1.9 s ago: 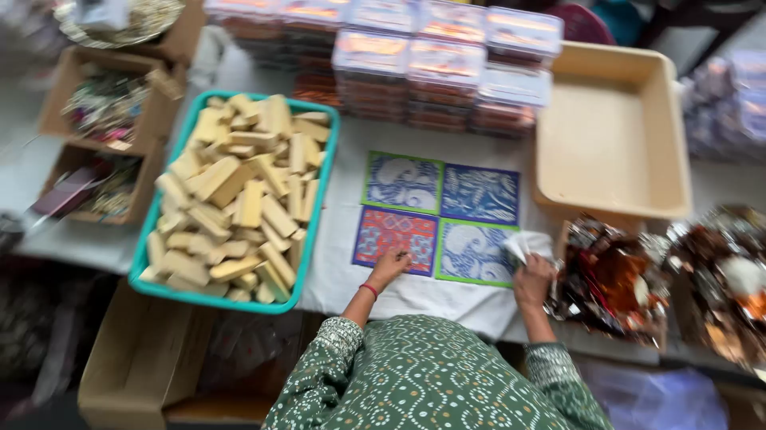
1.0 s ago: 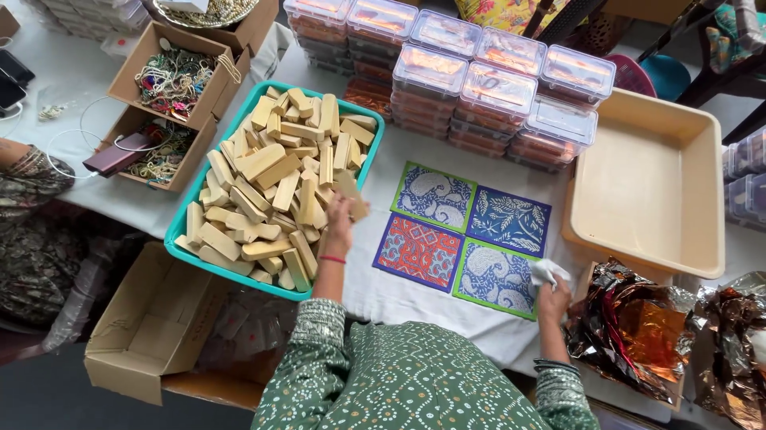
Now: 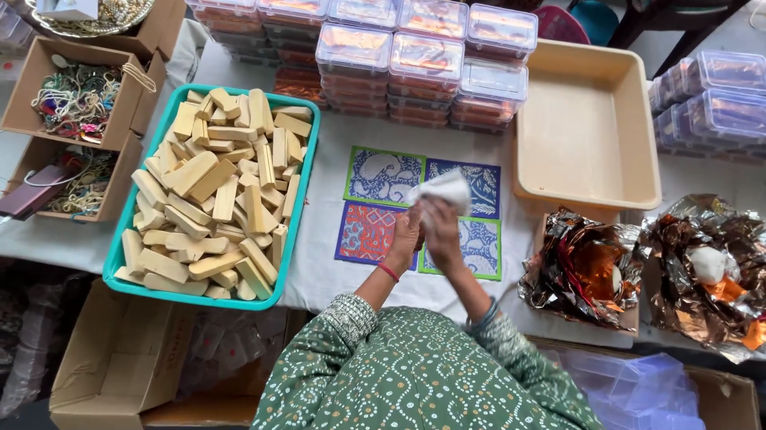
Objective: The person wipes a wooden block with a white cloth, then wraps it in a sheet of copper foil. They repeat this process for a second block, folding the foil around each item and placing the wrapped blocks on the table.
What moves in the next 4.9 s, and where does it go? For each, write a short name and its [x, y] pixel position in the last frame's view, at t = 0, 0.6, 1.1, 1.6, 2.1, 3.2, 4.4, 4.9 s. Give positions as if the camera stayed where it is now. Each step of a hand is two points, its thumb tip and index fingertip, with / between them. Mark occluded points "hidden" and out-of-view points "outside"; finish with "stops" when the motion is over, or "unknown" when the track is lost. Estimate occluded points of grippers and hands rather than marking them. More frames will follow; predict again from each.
white cloth: [443, 191] [434, 218] [431, 212] [422, 198] [430, 184] [420, 197] [426, 211] [454, 181]
pale wooden block: hidden [433, 237] [411, 226] [418, 234] [426, 220] [426, 215] [409, 204] [430, 204]
left hand: [411, 206]/[426, 212] [411, 219]/[426, 224] [403, 212]/[420, 211] [413, 210]/[425, 207] [417, 204]/[430, 211] [437, 220]/[436, 221] [406, 192]/[407, 184] [431, 214]/[425, 197]
right hand: [425, 223]/[423, 205] [459, 200]/[454, 208] [447, 220]/[442, 207] [424, 214]/[422, 195] [447, 185]/[437, 183] [433, 191]/[426, 195] [423, 220]/[426, 203] [451, 199]/[455, 185]

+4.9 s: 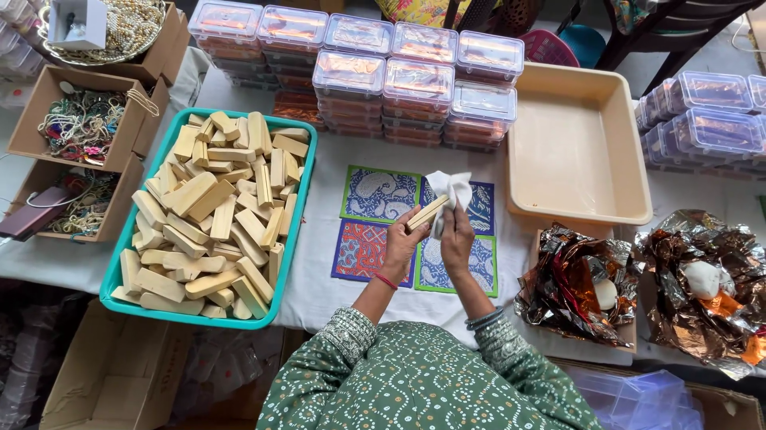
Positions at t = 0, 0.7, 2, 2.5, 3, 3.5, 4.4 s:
white cloth: [450, 191] [449, 193] [437, 218] [427, 250] [413, 257] [444, 253] [439, 208]
pale wooden block: [427, 214] [430, 218] [434, 234] [412, 250] [403, 245] [411, 254] [411, 254]
pale wooden block: hidden hidden hidden hidden hidden [257, 194] [425, 222]
left hand: [428, 224]/[422, 207] [424, 232]/[419, 214] [433, 242]/[429, 229] [412, 231]/[406, 226] [332, 208]/[323, 199] [265, 199]/[254, 199] [427, 232]/[423, 215]
right hand: [447, 208]/[451, 195] [461, 209]/[458, 200] [442, 211]/[440, 205] [421, 244]/[423, 253] [406, 260]/[410, 251] [439, 248]/[445, 242] [441, 219]/[440, 210]

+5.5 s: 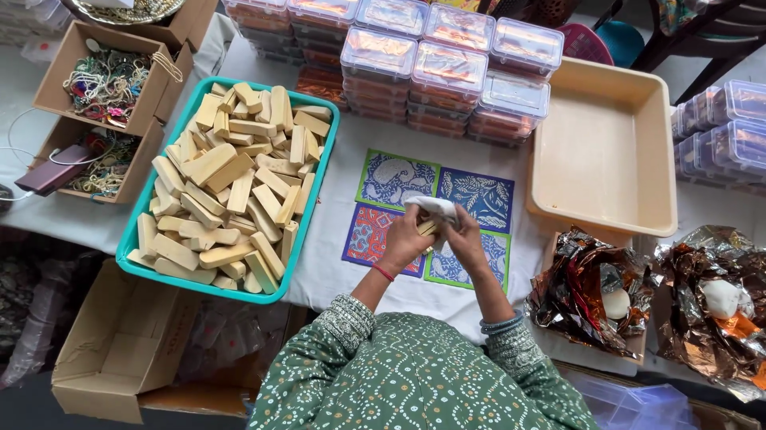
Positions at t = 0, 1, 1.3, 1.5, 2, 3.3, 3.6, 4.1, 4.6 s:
white cloth: [432, 208] [415, 198] [440, 200] [441, 202] [431, 206] [442, 211] [469, 204] [465, 190] [461, 183]
pale wooden block: [427, 227] [427, 235] [425, 235] [429, 238] [422, 197] [428, 218] [437, 204] [439, 211] [433, 217]
left hand: [439, 232]/[426, 211] [426, 216]/[437, 220] [422, 216]/[435, 212] [435, 219]/[442, 210] [416, 201]/[429, 201] [417, 207]/[411, 202] [422, 219]/[415, 210] [426, 229]/[428, 214] [422, 225]/[430, 219]
right hand: [434, 222]/[436, 209] [441, 197]/[431, 193] [441, 222]/[438, 212] [446, 217]/[445, 210] [427, 224]/[428, 209] [443, 218]/[446, 210] [483, 204]/[480, 200] [473, 198]/[469, 193] [453, 211]/[454, 193]

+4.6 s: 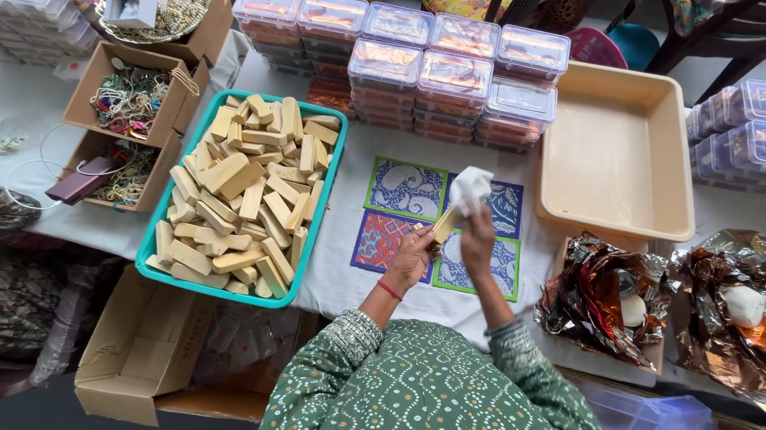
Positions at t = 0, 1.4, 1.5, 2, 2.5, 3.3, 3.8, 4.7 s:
white cloth: [470, 190] [478, 212] [475, 211] [457, 233] [474, 227] [491, 267] stops
pale wooden block: [444, 225] [461, 245] [456, 241] [443, 223] [440, 236] [409, 230] [414, 245] [402, 250]
left hand: [432, 232]/[442, 227] [464, 255]/[469, 243] [456, 248]/[456, 233] [428, 231]/[438, 237] [425, 241]/[442, 247] [407, 237]/[403, 237] [401, 246]/[400, 239] [445, 273]/[443, 259]
right hand: [463, 218]/[464, 201] [480, 225]/[481, 224] [475, 231]/[479, 221] [461, 258]/[453, 257] [491, 230]/[492, 219] [513, 261]/[504, 258] [514, 257]/[506, 262] [488, 301]/[497, 289]

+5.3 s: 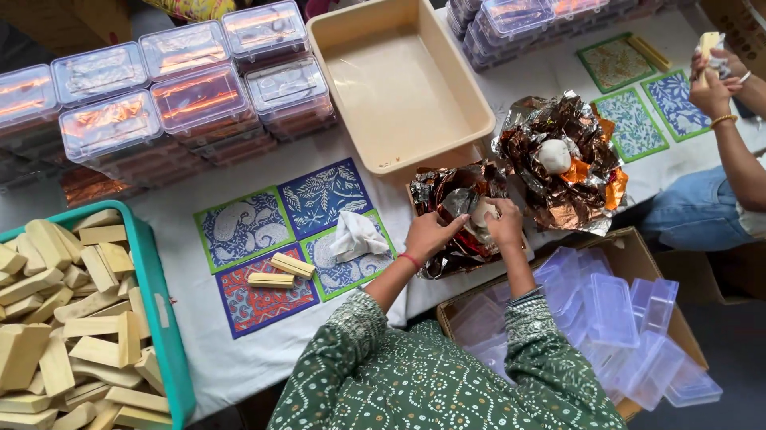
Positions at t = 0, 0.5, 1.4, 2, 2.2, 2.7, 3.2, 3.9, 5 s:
copper and silver foil sheet: hidden hidden [471, 210] [464, 232] [470, 228] [471, 252] [344, 242] [278, 267] [229, 286]
round white stone: [483, 214] [479, 208] [491, 203] [479, 207] [475, 208] [465, 211] [440, 205] [431, 210] [431, 210]
left hand: [466, 217]/[444, 228] [455, 222]/[451, 224] [479, 242]/[471, 211] [456, 250]/[444, 252] [458, 249]/[448, 250] [459, 255]/[450, 253] [325, 259]/[328, 248] [268, 301]/[261, 288] [206, 281]/[206, 274]
right hand: [486, 212]/[487, 199] [483, 208]/[483, 194] [489, 215]/[485, 207] [495, 228]/[498, 193] [503, 224]/[502, 195] [458, 228]/[467, 194] [425, 209]/[429, 196] [310, 249]/[305, 244] [306, 273]/[297, 253]

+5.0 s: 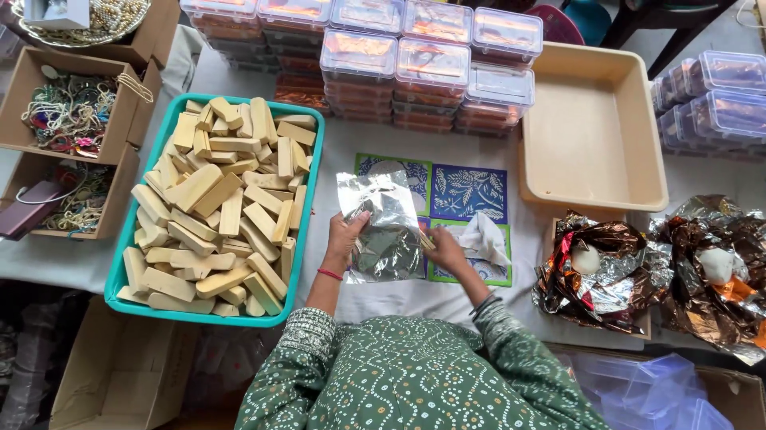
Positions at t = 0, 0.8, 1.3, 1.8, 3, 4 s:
pale wooden block: [425, 239] [474, 239] [429, 150] [442, 211] [421, 196] [413, 198]
copper and silver foil sheet: [381, 225] [416, 214] [412, 226] [419, 229] [419, 221] [414, 221]
left hand: [368, 211]/[368, 204] [411, 209]/[407, 197] [413, 218]/[415, 204] [412, 216]/[409, 215] [409, 238]/[413, 233] [418, 237]/[424, 229]
right hand: [424, 250]/[425, 229] [475, 254]/[476, 248] [436, 168]/[431, 160] [439, 222]/[443, 213] [436, 211]/[440, 200] [423, 204]/[421, 187]

